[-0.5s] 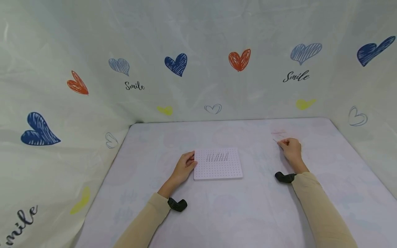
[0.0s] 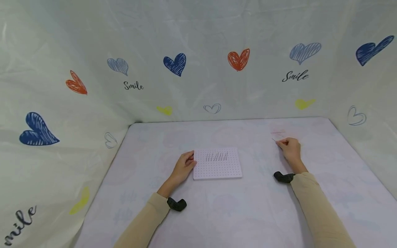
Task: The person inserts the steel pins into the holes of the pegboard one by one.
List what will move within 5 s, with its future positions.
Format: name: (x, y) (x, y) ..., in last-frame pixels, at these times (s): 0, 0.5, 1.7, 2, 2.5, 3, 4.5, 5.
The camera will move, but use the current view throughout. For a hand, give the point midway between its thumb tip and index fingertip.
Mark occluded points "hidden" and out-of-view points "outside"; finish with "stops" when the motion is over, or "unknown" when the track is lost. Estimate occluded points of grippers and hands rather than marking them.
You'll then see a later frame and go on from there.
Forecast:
thin steel pin: (275, 141) (274, 141) (274, 142) (274, 142) (274, 141) (274, 142) (264, 148) (264, 148)

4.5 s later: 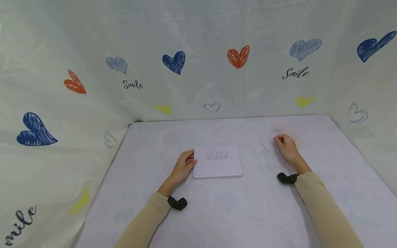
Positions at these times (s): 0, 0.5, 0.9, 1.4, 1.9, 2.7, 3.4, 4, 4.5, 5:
thin steel pin: (264, 147) (264, 147) (264, 147) (264, 147) (264, 146) (262, 145) (264, 143) (259, 143) (241, 149) (232, 154)
right hand: (276, 139) (272, 140) (269, 143) (266, 146) (265, 147) (264, 147) (265, 144) (258, 143) (242, 149) (232, 154)

